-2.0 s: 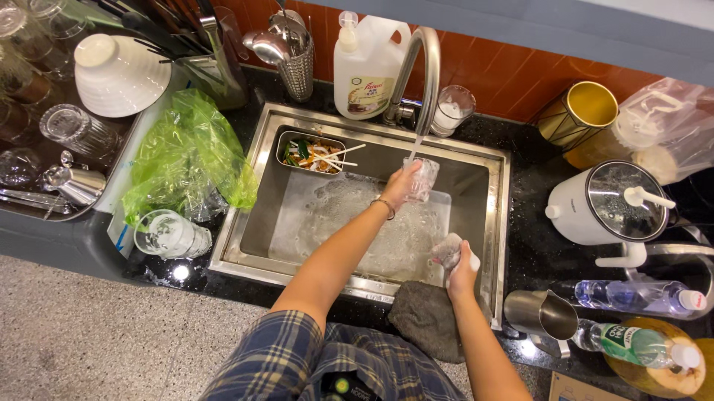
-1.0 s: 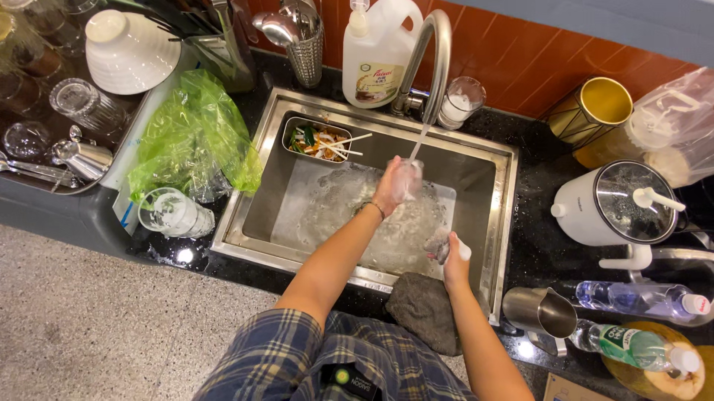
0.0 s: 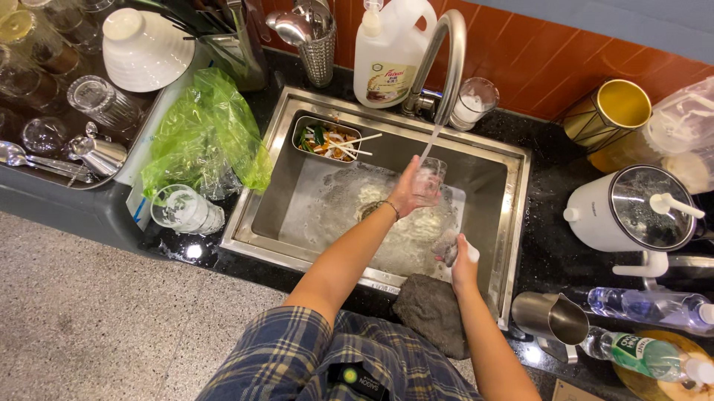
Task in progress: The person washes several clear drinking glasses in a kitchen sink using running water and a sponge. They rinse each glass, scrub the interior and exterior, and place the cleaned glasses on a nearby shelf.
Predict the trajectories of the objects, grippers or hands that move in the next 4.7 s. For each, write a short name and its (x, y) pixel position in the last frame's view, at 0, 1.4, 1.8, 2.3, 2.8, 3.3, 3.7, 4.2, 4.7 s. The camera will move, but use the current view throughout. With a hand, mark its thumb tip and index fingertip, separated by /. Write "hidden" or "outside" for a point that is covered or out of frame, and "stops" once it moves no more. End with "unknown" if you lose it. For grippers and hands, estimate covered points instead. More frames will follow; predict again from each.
clear drinking glass: (428, 179) (423, 170) (426, 168) (423, 177) (420, 173) (435, 167) (401, 178) (413, 176) (402, 183)
white soapy sponge cloth: (455, 251) (447, 238) (458, 242) (471, 201) (504, 92) (475, 89) stops
left hand: (415, 160)/(428, 166) (436, 190)/(424, 156) (438, 189)/(423, 155) (438, 189)/(421, 156) (431, 191)/(414, 157) (446, 180)/(428, 148) (384, 161)/(404, 171) (420, 159)/(405, 161) (388, 167)/(410, 172)
right hand: (461, 235)/(446, 235) (462, 238)/(451, 225) (456, 239)/(460, 225) (481, 197)/(486, 192) (501, 93)/(513, 93) (460, 162)/(441, 160) (411, 153)/(402, 159) (430, 160)/(416, 158) (398, 156)/(408, 167)

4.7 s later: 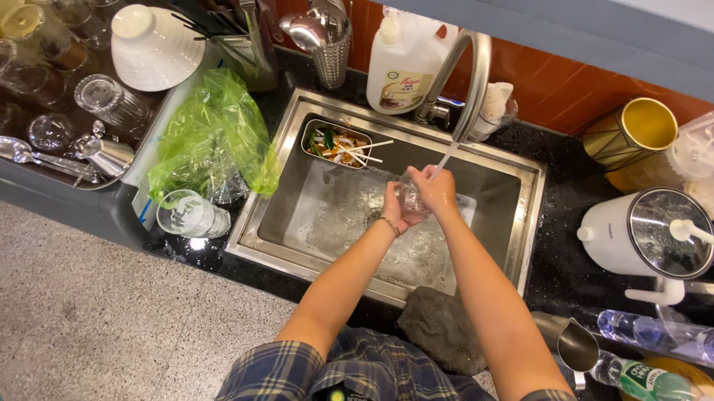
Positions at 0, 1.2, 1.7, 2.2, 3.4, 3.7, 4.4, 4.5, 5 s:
clear drinking glass: (414, 197) (399, 191) (436, 200) (415, 187) (407, 187) (393, 175) (444, 189) (444, 187) (415, 180)
left hand: (401, 180)/(423, 185) (387, 184)/(390, 190) (447, 189)/(434, 176) (403, 180)/(400, 180) (398, 167)/(410, 183) (379, 166)/(388, 170) (441, 164)/(447, 179) (429, 169)/(434, 179) (396, 170)/(403, 178)
right hand: (412, 170)/(422, 182) (396, 168)/(397, 172) (453, 184)/(437, 185) (418, 165)/(415, 171) (410, 167)/(410, 160) (394, 154)/(391, 150) (462, 182)/(472, 174) (460, 172)/(468, 171) (422, 154)/(410, 182)

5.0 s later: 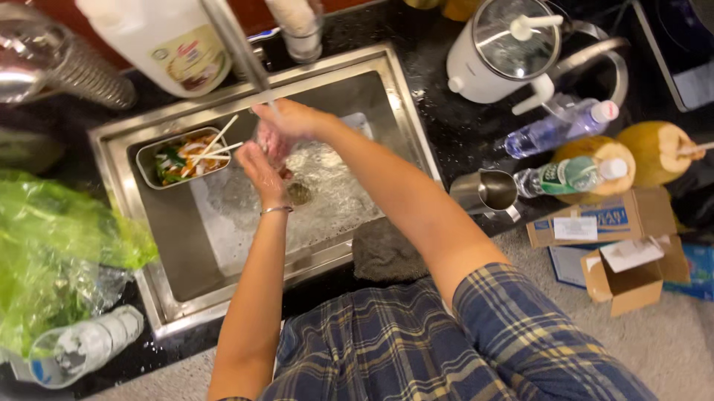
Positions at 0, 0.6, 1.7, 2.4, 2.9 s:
clear drinking glass: (272, 143) (317, 129) (304, 129) (279, 146) (318, 131)
left hand: (247, 145)/(263, 146) (297, 113)/(308, 122) (285, 106)/(297, 120) (255, 147)/(267, 148) (300, 111)/(305, 113)
right hand: (255, 115)/(268, 148) (323, 116)/(318, 107) (310, 111)/(303, 108) (266, 125)/(265, 133) (325, 106)/(319, 105)

